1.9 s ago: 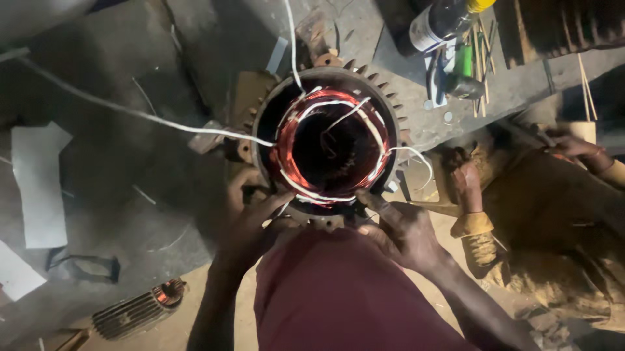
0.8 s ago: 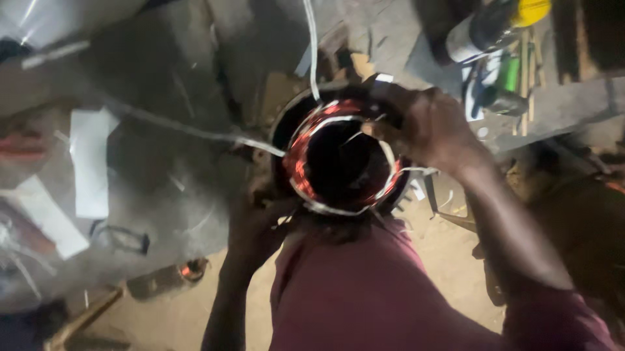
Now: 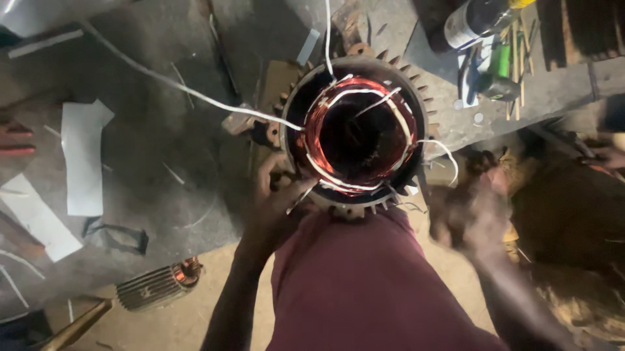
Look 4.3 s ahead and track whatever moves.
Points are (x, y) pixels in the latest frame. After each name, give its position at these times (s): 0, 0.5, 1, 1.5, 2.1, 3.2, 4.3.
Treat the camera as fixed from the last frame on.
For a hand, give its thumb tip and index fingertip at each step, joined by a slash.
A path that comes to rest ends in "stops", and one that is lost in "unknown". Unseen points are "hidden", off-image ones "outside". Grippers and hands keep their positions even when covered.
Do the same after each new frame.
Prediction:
short white-sleeved lead wire: (445, 148) (431, 147) (422, 147) (427, 139) (413, 138) (419, 135) (431, 148)
left hand: (316, 209)/(314, 180) (320, 208)/(320, 177) (452, 186)/(457, 158) (517, 158)/(499, 111) (474, 151)/(471, 114) (465, 139)/(471, 120) (430, 242)/(441, 220)
right hand: (416, 180)/(422, 169) (431, 163)/(424, 136) (472, 180)/(466, 173) (513, 151)/(534, 150) (460, 154)/(460, 147) (460, 126)/(438, 127) (415, 114)/(411, 105)

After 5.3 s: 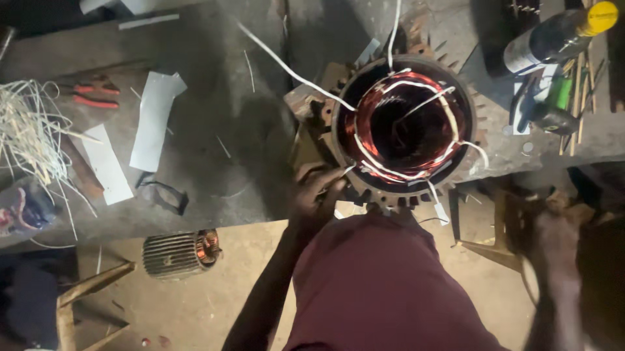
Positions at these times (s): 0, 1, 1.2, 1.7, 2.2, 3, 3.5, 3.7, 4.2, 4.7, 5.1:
left hand: (340, 181)/(340, 169) (348, 179)/(349, 161) (349, 180)/(351, 162) (349, 181)/(346, 163) (351, 182)/(349, 162) (364, 189)/(354, 158) (353, 193)/(361, 156) (354, 183)/(364, 157) (346, 183)/(360, 159) (342, 186)/(357, 160) (342, 189)/(354, 162)
right hand: (528, 200)/(507, 196) (369, 227)/(372, 186) (420, 235)/(411, 194) (430, 202)/(442, 165) (476, 127)/(459, 121) (411, 89)/(446, 52) (391, 211)/(379, 185) (369, 211)/(377, 175) (366, 209)/(377, 179) (359, 209)/(370, 171) (368, 204)/(366, 177)

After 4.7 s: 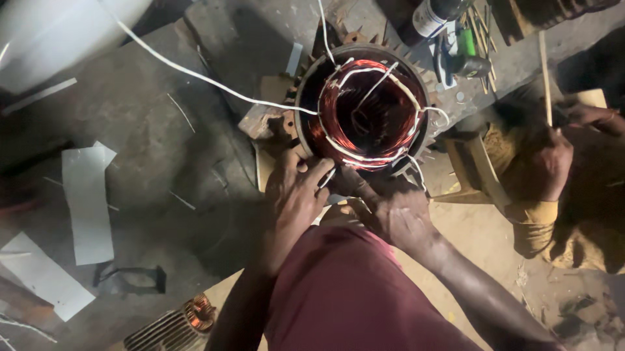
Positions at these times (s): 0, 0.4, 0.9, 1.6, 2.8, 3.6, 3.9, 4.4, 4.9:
left hand: (324, 191)/(329, 160) (326, 193)/(328, 163) (328, 209)/(322, 171) (329, 210)/(318, 178) (336, 193)/(325, 172) (340, 192)/(330, 168) (356, 204)/(337, 161) (435, 149)/(394, 132) (426, 147)/(393, 124)
right hand: (350, 205)/(348, 165) (358, 197)/(346, 172) (351, 224)/(352, 227) (403, 193)/(399, 152) (359, 98)/(372, 83) (403, 187)/(392, 147) (424, 152)/(414, 110) (430, 129)/(409, 113) (393, 78)/(375, 69)

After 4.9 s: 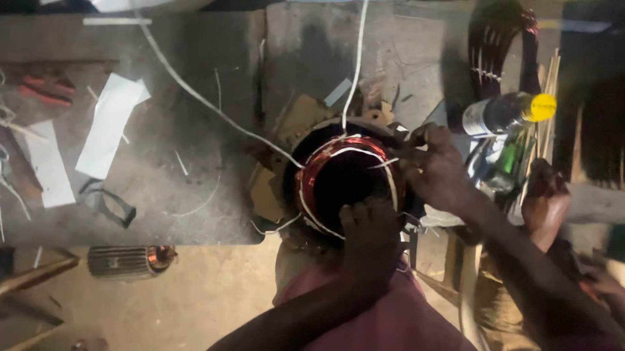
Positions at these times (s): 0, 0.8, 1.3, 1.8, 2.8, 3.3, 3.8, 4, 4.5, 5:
long white-sleeved lead wire: (205, 102) (226, 116) (286, 168) (340, 128) (355, 164) (348, 151) (354, 154) (348, 166) (339, 164) (329, 173)
left hand: (402, 244)/(382, 207) (410, 233)/(387, 184) (359, 209)/(340, 173) (342, 123)/(353, 125) (333, 163)/(361, 166) (322, 156)/(350, 132) (336, 146)/(336, 133) (313, 150)/(318, 139) (326, 153)/(332, 148) (314, 153)/(330, 157)
right hand: (402, 168)/(391, 150) (364, 72)/(350, 71) (366, 50)/(322, 32) (544, 74)/(562, 78) (354, 186)/(365, 120) (347, 153)/(354, 114) (375, 124)/(354, 117) (373, 155)/(360, 137) (356, 186)/(358, 190) (345, 184)/(343, 168)

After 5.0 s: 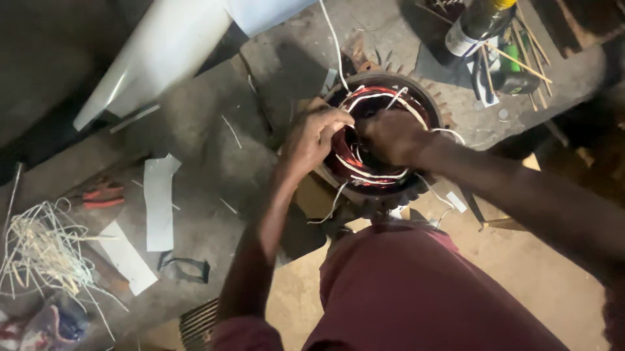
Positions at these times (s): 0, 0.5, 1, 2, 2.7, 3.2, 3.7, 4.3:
short white-sleeved lead wire: (436, 195) (436, 195) (436, 195) (436, 195) (436, 195) (415, 197) (439, 203) (436, 198)
left hand: (333, 123)/(348, 119) (337, 127)/(353, 124) (345, 124)/(347, 108) (351, 118)/(347, 96) (315, 103)/(318, 96) (334, 169)/(329, 161) (411, 198)/(417, 186) (417, 199)/(428, 179)
right hand: (373, 143)/(364, 133) (370, 141)/(369, 139) (356, 152)/(356, 148) (346, 126)/(334, 129) (561, 171)/(535, 144) (430, 211)/(422, 198) (464, 224)/(443, 209) (519, 251)/(503, 223)

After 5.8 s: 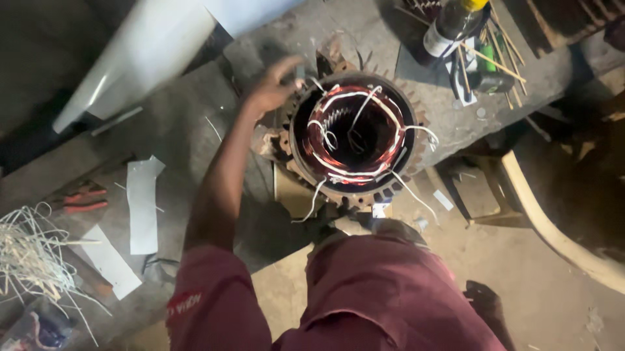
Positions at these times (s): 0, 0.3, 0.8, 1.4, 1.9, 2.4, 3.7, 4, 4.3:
left hand: (309, 76)/(307, 55) (286, 138)/(278, 125) (341, 205)/(323, 170) (324, 201)/(325, 177) (338, 212)/(323, 181) (327, 209)/(315, 189) (334, 201)/(328, 180) (336, 196)/(330, 181) (339, 200)/(330, 177)
right hand: (468, 275)/(459, 262) (473, 258)/(471, 249) (389, 223)/(380, 207) (374, 221)/(356, 210) (395, 217)/(379, 204) (399, 191)/(400, 179) (367, 121)/(382, 89) (376, 118)/(387, 78) (389, 116)/(404, 81)

